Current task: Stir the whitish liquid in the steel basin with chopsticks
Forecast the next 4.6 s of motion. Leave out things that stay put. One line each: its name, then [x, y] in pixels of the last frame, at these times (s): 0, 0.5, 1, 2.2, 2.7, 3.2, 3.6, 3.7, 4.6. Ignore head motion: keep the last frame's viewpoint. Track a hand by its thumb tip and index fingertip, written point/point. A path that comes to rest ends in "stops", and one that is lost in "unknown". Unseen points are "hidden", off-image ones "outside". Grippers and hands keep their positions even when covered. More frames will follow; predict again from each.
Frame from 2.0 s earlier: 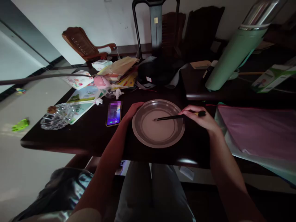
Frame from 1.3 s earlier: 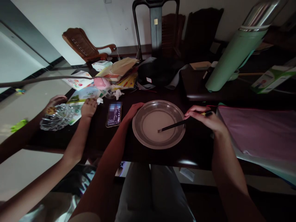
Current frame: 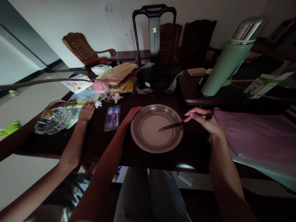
pair of black chopsticks: [186, 123] [186, 123] [186, 123] [179, 128] [179, 128] [178, 128] [184, 124] [180, 127] [184, 121]
left hand: [100, 108]/[98, 110] [95, 109]/[95, 112] [110, 118]/[101, 121] [142, 108]/[144, 113] stops
right hand: [188, 115]/[184, 116] [189, 115]/[185, 116] [188, 114]/[185, 116] [181, 121]/[179, 124] [182, 120]/[180, 123] [182, 120]/[180, 124] [187, 116]/[184, 120] [183, 119]/[181, 123] [186, 115]/[184, 119]

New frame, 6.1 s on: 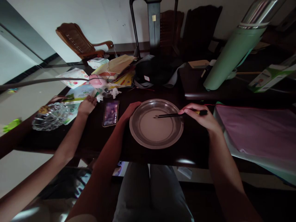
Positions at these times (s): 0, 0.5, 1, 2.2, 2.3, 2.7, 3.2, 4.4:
pair of black chopsticks: [181, 115] [178, 115] [176, 118] [186, 119] [185, 121] [184, 117] stops
right hand: [184, 110]/[180, 113] [182, 113]/[178, 115] [179, 115]/[175, 116] [188, 111]/[183, 117] [188, 111]/[184, 119] [186, 111]/[182, 116] [184, 113]/[180, 116] [186, 110]/[181, 115]

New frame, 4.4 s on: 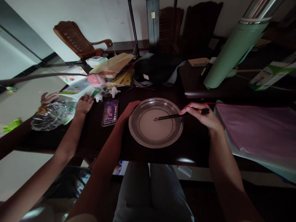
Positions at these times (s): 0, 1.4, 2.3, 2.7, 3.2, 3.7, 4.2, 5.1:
pair of black chopsticks: [182, 115] [176, 122] [185, 119] [174, 110] [164, 108] [164, 110] [166, 114] [171, 105]
right hand: [186, 109]/[181, 114] [181, 114]/[177, 119] [188, 107]/[183, 116] [174, 101]/[171, 102] [165, 97]/[166, 98] [167, 102]/[170, 101] [165, 104]/[167, 105] [173, 94]/[177, 100]

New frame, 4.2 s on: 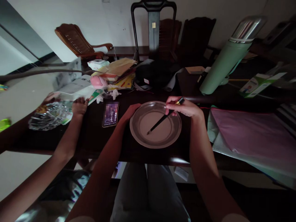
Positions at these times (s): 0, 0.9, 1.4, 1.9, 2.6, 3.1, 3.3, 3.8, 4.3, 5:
pair of black chopsticks: [166, 116] [171, 108] [173, 112] [171, 113] [178, 117] [178, 117] [169, 118] [169, 117] [169, 115] [178, 114]
right hand: [166, 107]/[167, 108] [172, 98]/[176, 103] [175, 105]/[177, 110] [173, 109]/[174, 113] [178, 107]/[181, 113] [178, 107]/[180, 113] [172, 111]/[172, 112] [172, 110]/[171, 113] [173, 109]/[173, 113] [178, 105]/[180, 111]

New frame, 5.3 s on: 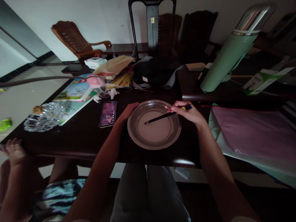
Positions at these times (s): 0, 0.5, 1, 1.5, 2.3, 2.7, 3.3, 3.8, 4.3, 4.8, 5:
pair of black chopsticks: [168, 115] [168, 116] [167, 115] [167, 116] [177, 113] [173, 111] [177, 112] [176, 111] [174, 112] [173, 112] [177, 116]
right hand: [171, 108]/[172, 113] [170, 109]/[171, 113] [170, 108]/[172, 113] [170, 109]/[171, 114] [178, 104]/[179, 110] [175, 104]/[176, 110] [178, 103]/[180, 110] [177, 103]/[178, 109] [176, 105]/[177, 110] [175, 105]/[176, 110] [177, 105]/[179, 112]

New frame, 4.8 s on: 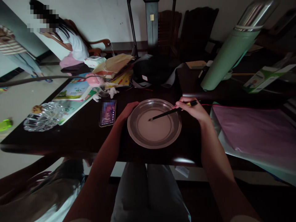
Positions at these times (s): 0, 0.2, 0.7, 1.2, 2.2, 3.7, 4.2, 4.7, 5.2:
pair of black chopsticks: [173, 111] [177, 115] [177, 115] [177, 115] [179, 113] [179, 111] [178, 110] [175, 110] [172, 111]

